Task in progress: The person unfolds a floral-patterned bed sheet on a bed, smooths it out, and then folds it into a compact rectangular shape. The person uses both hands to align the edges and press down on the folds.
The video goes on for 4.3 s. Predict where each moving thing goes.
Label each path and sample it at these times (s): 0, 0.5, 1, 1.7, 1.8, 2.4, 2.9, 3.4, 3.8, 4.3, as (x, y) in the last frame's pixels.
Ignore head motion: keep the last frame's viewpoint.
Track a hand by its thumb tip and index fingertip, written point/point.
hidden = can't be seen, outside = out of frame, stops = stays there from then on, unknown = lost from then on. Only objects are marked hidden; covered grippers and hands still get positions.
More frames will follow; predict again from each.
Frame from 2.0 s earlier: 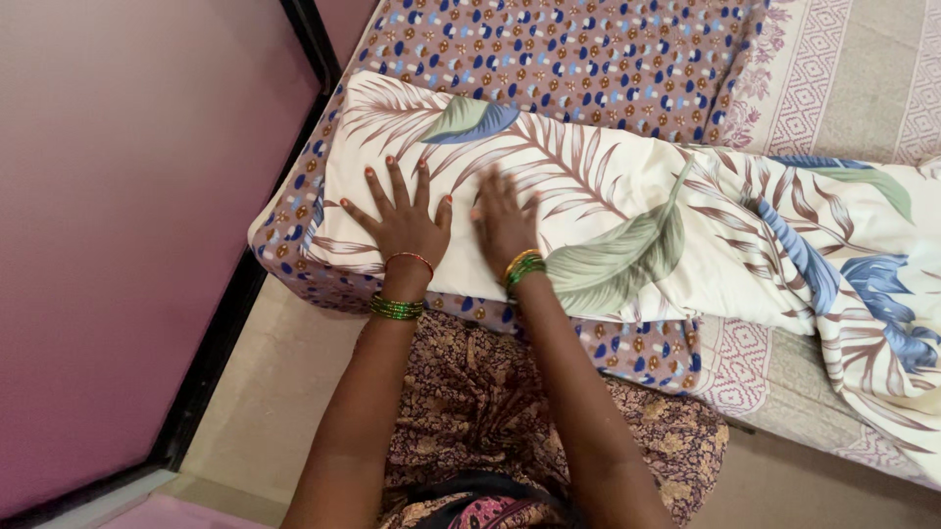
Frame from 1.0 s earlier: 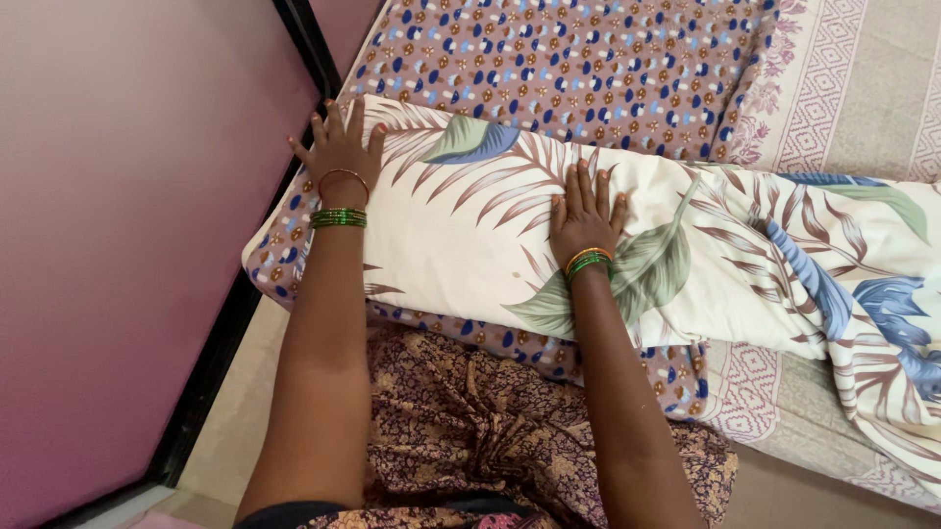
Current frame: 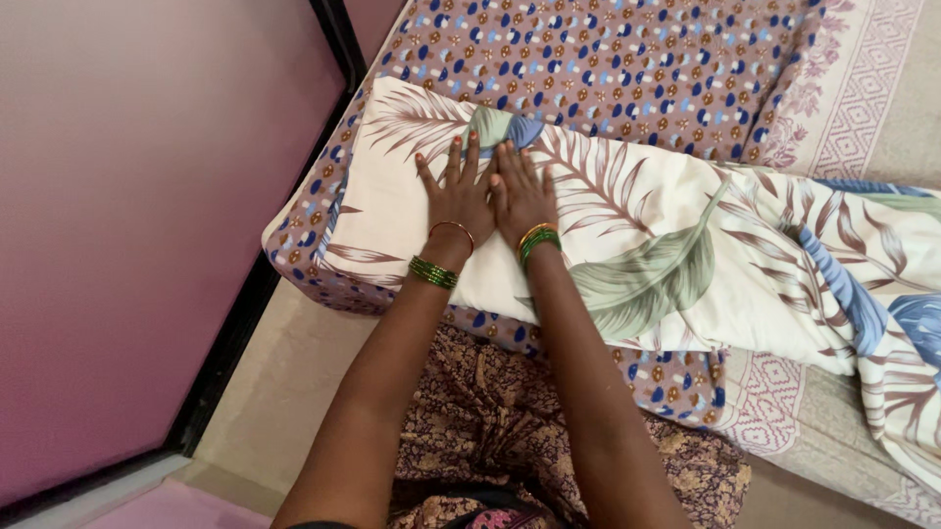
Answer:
left hand: (496, 187)/(493, 146) (501, 183)/(497, 145) (497, 186)/(497, 147) (457, 209)/(452, 175) (431, 213)/(422, 177) (416, 219)/(403, 183) (418, 218)/(404, 184) (572, 288)/(573, 253) (513, 258)/(500, 220) (532, 325)/(526, 257)
right hand: (498, 179)/(507, 146) (645, 174)/(678, 156) (517, 211)/(529, 182) (651, 224)/(680, 203) (652, 225)/(680, 203) (483, 266)/(510, 234) (632, 276)/(673, 257) (631, 273)/(674, 253) stops

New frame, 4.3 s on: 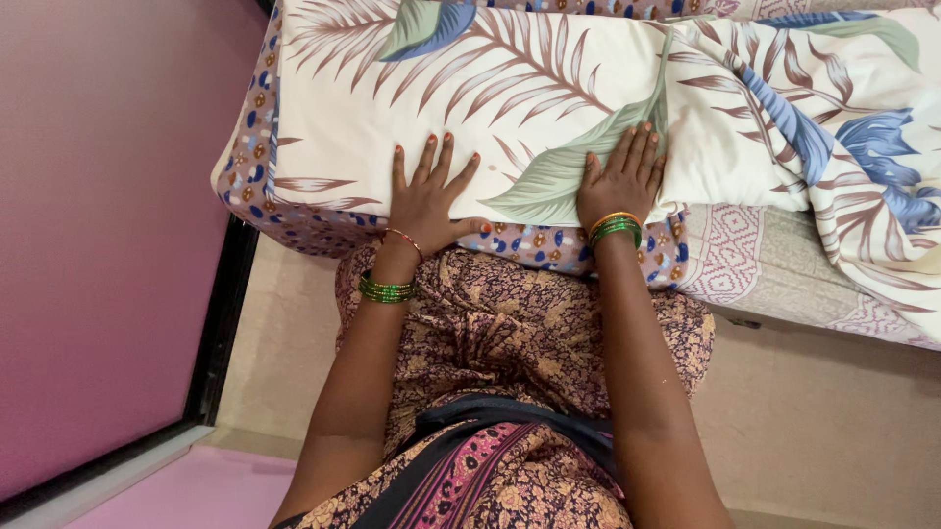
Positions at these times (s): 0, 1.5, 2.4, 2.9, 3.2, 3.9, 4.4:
cream leaf-patterned bed sheet: (641, 115) (641, 115) (612, 96) (622, 92) (621, 67) (667, 102) (660, 105)
left hand: (491, 228)/(477, 155) (414, 193)/(382, 158) (296, 148)/(288, 160) (334, 131)/(325, 126) (305, 53)/(256, 26) (534, 203)/(538, 145) (590, 185)/(607, 147)
right hand: (595, 154)/(637, 126) (434, 145)/(448, 95) (412, 10)/outside (401, 29)/outside outside (556, 200)/(575, 144) (597, 201)/(600, 165)

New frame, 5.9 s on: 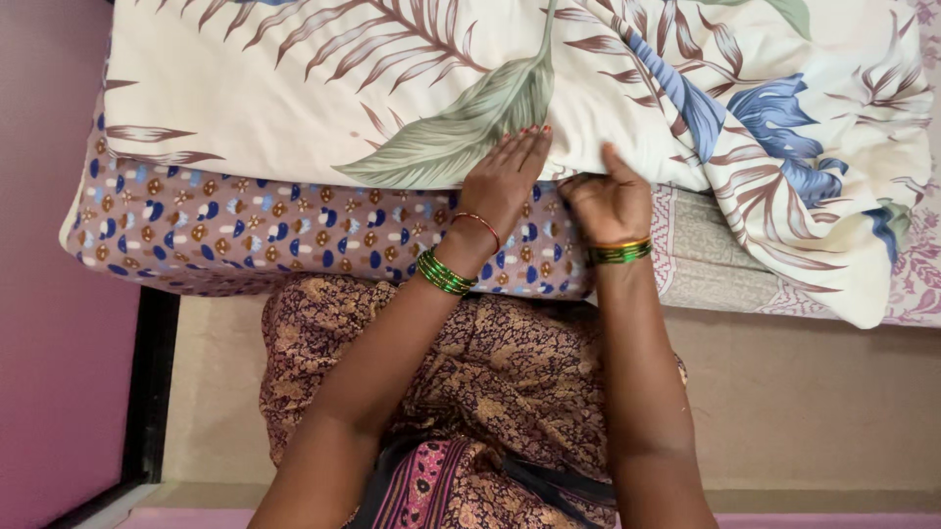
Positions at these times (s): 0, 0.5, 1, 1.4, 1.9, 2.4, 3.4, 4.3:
cream leaf-patterned bed sheet: (532, 85) (532, 81) (520, 101) (530, 109) (542, 139) (543, 123) (542, 101) (554, 69)
left hand: (522, 171)/(542, 130) (508, 172)/(546, 138) (494, 192)/(535, 161) (501, 190)/(553, 148) (532, 230)/(567, 185) (542, 107)/(540, 60) (458, 23)/outside outside
right hand: (613, 148)/(598, 133) (819, 144)/(808, 113) (789, 136)/(797, 136) (782, 149)/(801, 169) (868, 167)/(923, 160) (723, 167)/(736, 131) (631, 56)/(644, 26) outside

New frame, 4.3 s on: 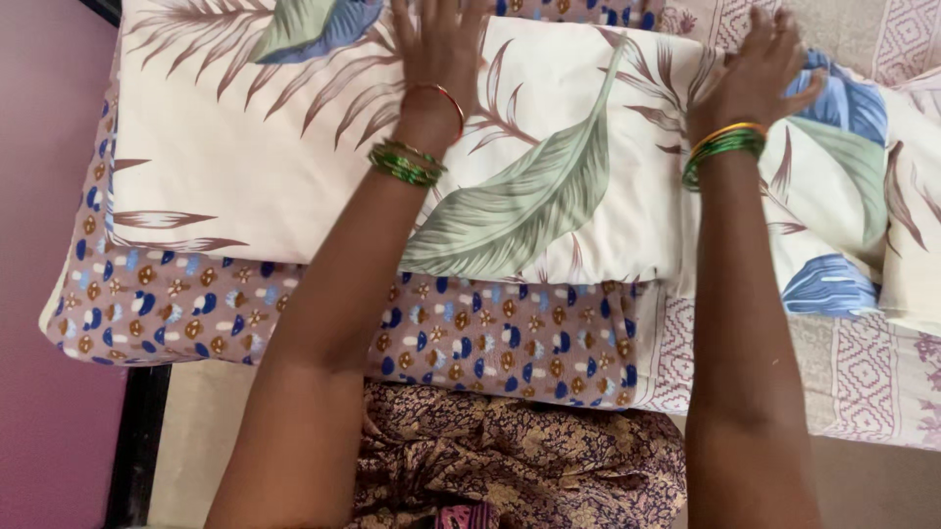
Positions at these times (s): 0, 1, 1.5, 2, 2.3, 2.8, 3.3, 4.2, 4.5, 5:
cream leaf-patterned bed sheet: (585, 150) (574, 178) (574, 178) (611, 146) (607, 167) (586, 181) (571, 184) (579, 186) stops
left hand: (480, 45)/outside (254, 149)/(208, 113) (555, 299)/(562, 229) (554, 297)/(558, 231) (543, 313)/(552, 245) (511, 283)/(556, 247) (468, 235)/(455, 177) (505, 239)/(489, 181) (528, 294)/(535, 223) (507, 309)/(541, 256)
right hand: (718, 59)/(755, 3) (660, 223)/(681, 179) (626, 280)/(642, 231) (663, 286)/(655, 225) (657, 309)/(649, 251) (698, 301)/(667, 272) (675, 316)/(647, 268) (677, 271)/(694, 231) (651, 321)/(659, 253) (696, 319)/(657, 263)

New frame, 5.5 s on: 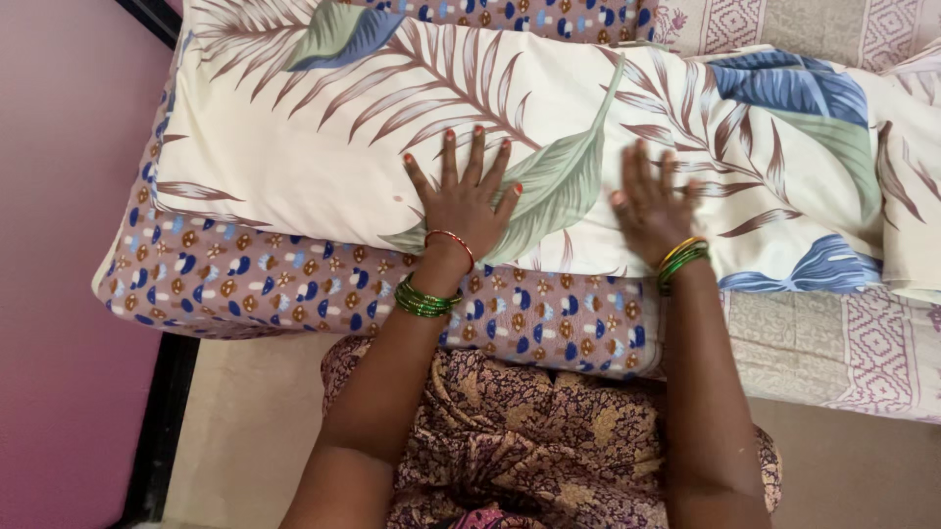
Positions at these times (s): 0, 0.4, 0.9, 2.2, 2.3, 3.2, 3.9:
right hand: (611, 195)/(626, 152) (661, 130)/(693, 93) (757, 86)/(766, 78) (534, 151)/(548, 109) (580, 138)/(600, 103) (243, 152)/(268, 104) (523, 154)/(567, 127)

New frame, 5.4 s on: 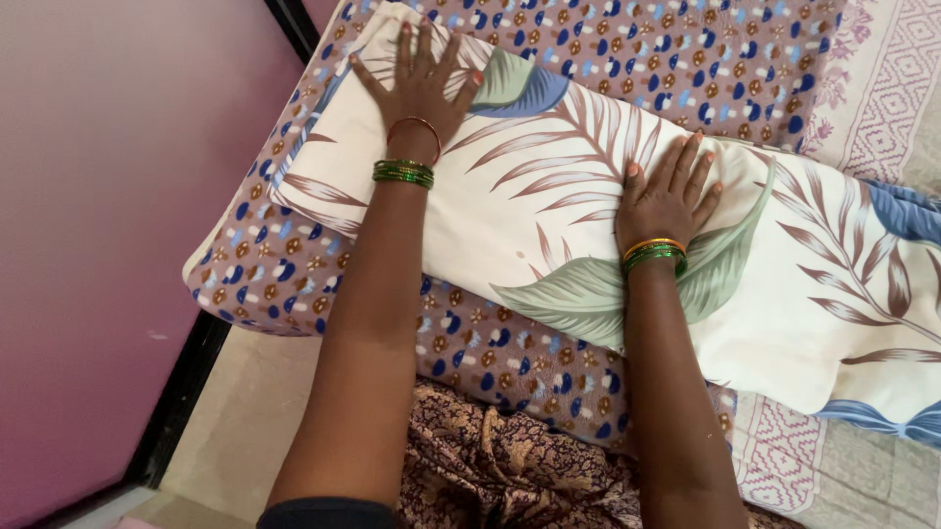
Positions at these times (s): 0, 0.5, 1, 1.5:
left hand: (472, 77)/(455, 32) (476, 75)/(469, 29) (611, 202)/(616, 160) (611, 205)/(616, 158)
right hand: (637, 163)/(688, 135) (637, 165)/(690, 138) (709, 215)/(737, 175) (725, 226)/(763, 193)

